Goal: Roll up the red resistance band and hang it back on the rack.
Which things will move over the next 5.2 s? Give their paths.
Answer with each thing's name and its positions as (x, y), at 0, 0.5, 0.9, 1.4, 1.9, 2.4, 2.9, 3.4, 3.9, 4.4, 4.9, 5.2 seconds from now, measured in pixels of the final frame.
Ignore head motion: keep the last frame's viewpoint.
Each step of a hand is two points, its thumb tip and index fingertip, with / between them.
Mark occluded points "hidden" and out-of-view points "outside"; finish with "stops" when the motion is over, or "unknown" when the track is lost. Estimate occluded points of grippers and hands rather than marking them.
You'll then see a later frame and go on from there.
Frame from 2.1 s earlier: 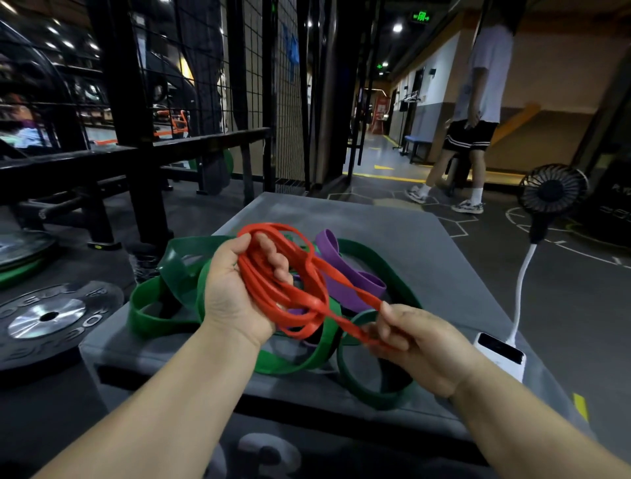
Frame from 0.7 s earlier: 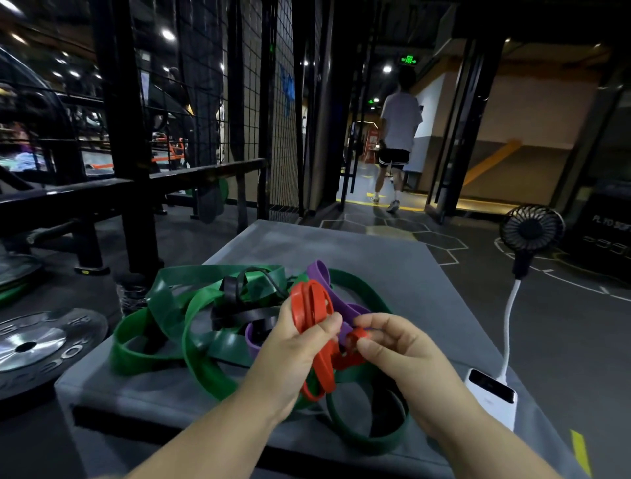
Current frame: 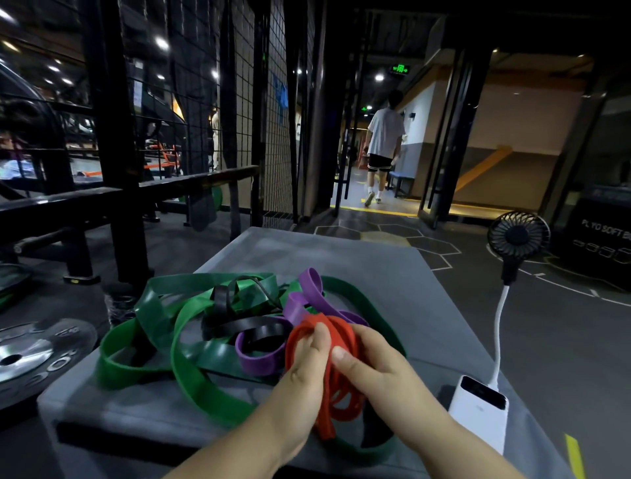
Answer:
red resistance band: (333, 370) (354, 379) (361, 389) (355, 378) (362, 386) (363, 371) (321, 375) (104, 393) outside hidden hidden hidden
left hand: (330, 326)/(346, 325) (343, 343)/(356, 352) (356, 386)/(335, 312) (352, 369)/(348, 343) (364, 388)/(361, 372) (357, 388)/(356, 350) (322, 386)/(314, 314) (78, 363)/(105, 319) unknown
right hand: (329, 348)/(327, 331) (358, 367)/(350, 335) (358, 374)/(341, 346) (384, 370)/(351, 318) (383, 367)/(352, 322) (385, 347)/(372, 350) (319, 349)/(302, 336) (134, 376)/(133, 361) unknown

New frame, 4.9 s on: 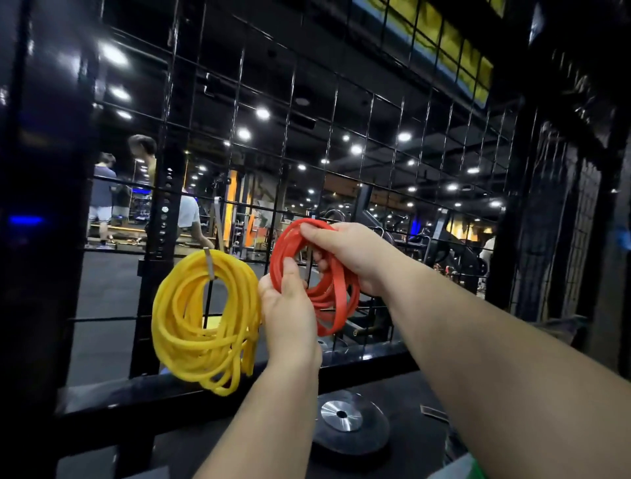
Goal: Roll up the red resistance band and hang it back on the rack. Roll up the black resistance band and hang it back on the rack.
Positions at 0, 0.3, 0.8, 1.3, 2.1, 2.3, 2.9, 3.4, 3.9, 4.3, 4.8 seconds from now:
red resistance band: (315, 277) (318, 298) (321, 321) (317, 318) (316, 313) hidden hidden hidden hidden hidden hidden
left hand: (285, 252)/(285, 257) (290, 276)/(297, 285) (332, 326)/(314, 318) (322, 362)/(320, 348) (572, 446)/(572, 468) outside outside outside outside outside outside
right hand: (297, 228)/(308, 248) (304, 256)/(312, 274) (320, 310)/(314, 312) (324, 334)/(320, 344) (588, 466)/outside outside outside outside outside outside unknown

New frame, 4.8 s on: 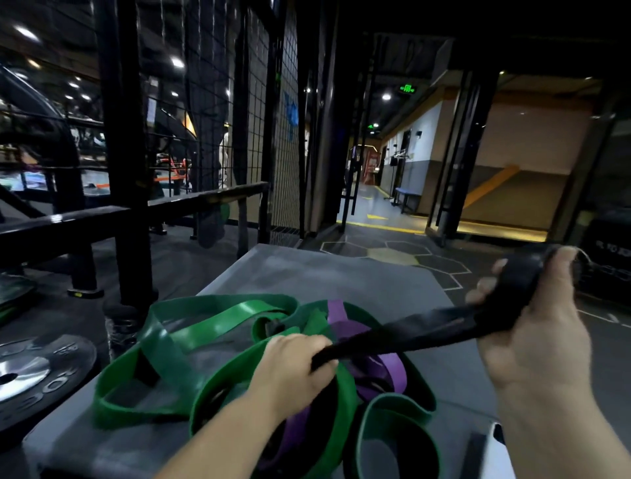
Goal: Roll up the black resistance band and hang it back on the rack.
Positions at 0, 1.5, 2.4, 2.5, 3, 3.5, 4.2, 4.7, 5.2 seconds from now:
black resistance band: (473, 316) (441, 349) (344, 394) (352, 385) (400, 352) (417, 323) (453, 336) (495, 323) (462, 327)
purple resistance band: (360, 370) (360, 370) (347, 384) (340, 389) (347, 395) (367, 357) (366, 391) stops
bright green resistance band: (276, 356) (277, 370) (287, 364) (287, 364) (275, 374) (283, 340) (295, 361) (290, 360) (321, 366)
left hand: (338, 360)/(330, 358) (310, 352)/(287, 314) (339, 420)/(326, 379) (335, 409)/(325, 385) (363, 436)/(336, 412) (319, 344)/(320, 332) (316, 352)/(307, 326) (281, 324)/(263, 308) (404, 343)/(397, 321)
right hand: (563, 244)/(523, 251) (434, 290)/(445, 290) (344, 396)/(348, 382) (347, 385)/(358, 390) (394, 317)/(388, 311) (410, 279)/(419, 288) (469, 281)/(470, 284) (552, 261)/(542, 260) (468, 277)/(464, 279)

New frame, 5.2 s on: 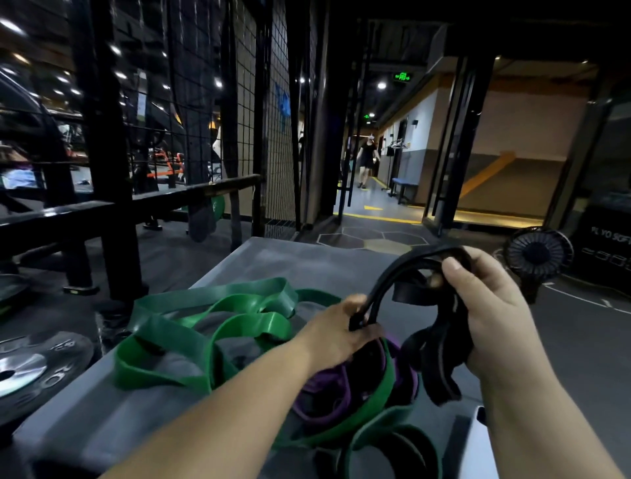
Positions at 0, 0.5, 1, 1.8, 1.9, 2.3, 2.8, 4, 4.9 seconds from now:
black resistance band: (434, 311) (421, 332) (396, 343) (400, 331) (407, 321) (425, 312) (468, 331) (414, 365) (409, 230)
purple resistance band: (340, 387) (340, 387) (340, 387) (340, 387) (340, 387) (340, 387) (340, 387) (345, 356) (336, 276)
bright green resistance band: (266, 336) (266, 336) (266, 336) (266, 336) (266, 336) (266, 336) (286, 367) stops
left hand: (387, 330)/(382, 309) (345, 218)/(346, 231) (395, 233)/(392, 254) (340, 318)/(335, 310) (327, 317)/(323, 318) (338, 184)/(335, 189) (299, 340)/(296, 312) (331, 351)/(331, 324) (325, 204)/(327, 212)
right hand: (443, 262)/(438, 264) (406, 296)/(405, 281) (373, 308)/(373, 276) (392, 278)/(398, 284) (405, 267)/(413, 275) (430, 254)/(439, 252) (467, 262)/(490, 266) (409, 385)/(413, 338) (404, 210)/(405, 200)

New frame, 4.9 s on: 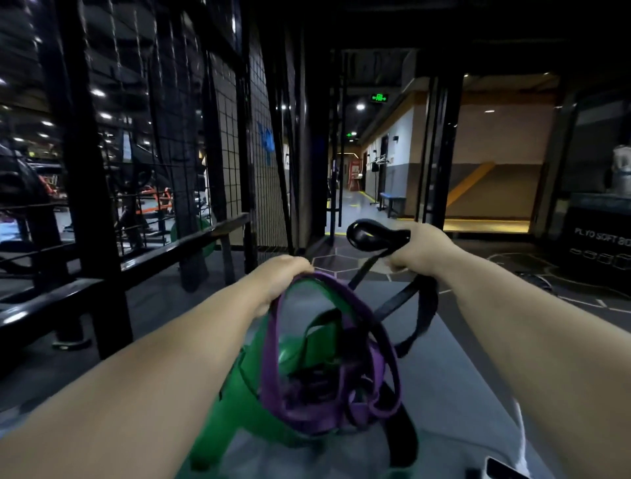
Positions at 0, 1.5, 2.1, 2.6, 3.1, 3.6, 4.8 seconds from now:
black resistance band: (399, 286) (399, 411) (382, 392) (388, 406) (403, 362) (412, 296) (429, 343)
purple resistance band: (330, 365) (327, 424) (315, 431) (315, 431) (280, 368) (272, 381) (292, 456)
bright green resistance band: (271, 375) (271, 375) (293, 414) (284, 414) (281, 357) (306, 312) (334, 361)
left hand: (315, 268)/(317, 276) (297, 377)/(292, 353) (348, 384)/(346, 348) (330, 387)/(323, 370) (286, 255)/(276, 250) (247, 253)/(239, 244) (360, 338)/(361, 319)
right hand: (392, 266)/(393, 256) (380, 390)/(380, 394) (354, 357)/(351, 349) (368, 389)/(368, 386) (393, 312)/(393, 310) (416, 241)/(426, 234) (404, 286)/(407, 288)

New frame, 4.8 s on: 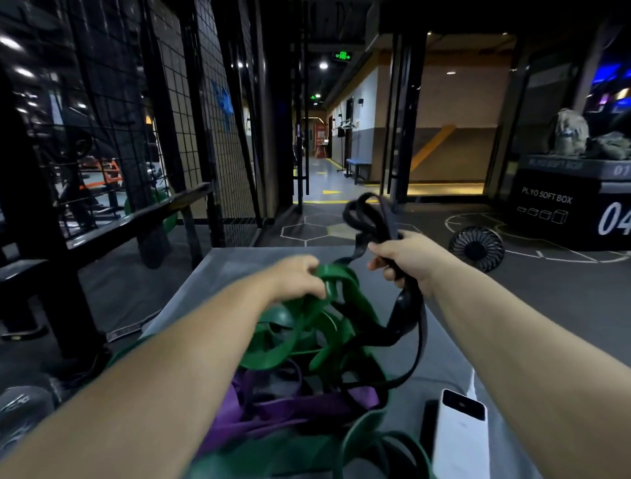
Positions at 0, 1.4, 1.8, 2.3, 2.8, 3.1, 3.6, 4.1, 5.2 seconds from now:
black resistance band: (392, 296) (388, 263) (409, 220) (425, 224) (458, 399) outside outside outside (397, 476)
bright green resistance band: (306, 321) (297, 354) (261, 381) stops
left hand: (329, 298)/(329, 280) (330, 325)/(319, 322) (277, 270)/(260, 247) (443, 266)/(422, 253) (349, 378)/(340, 397) (296, 405)/(275, 427) (255, 391)/(272, 384) (302, 448)/(324, 438) outside
right hand: (369, 246)/(372, 247) (373, 216)/(377, 215) (410, 144)/(411, 146) (440, 12)/(440, 25) (443, 244)/(419, 273) (398, 382)/(381, 391) outside outside (446, 346)/(436, 317)

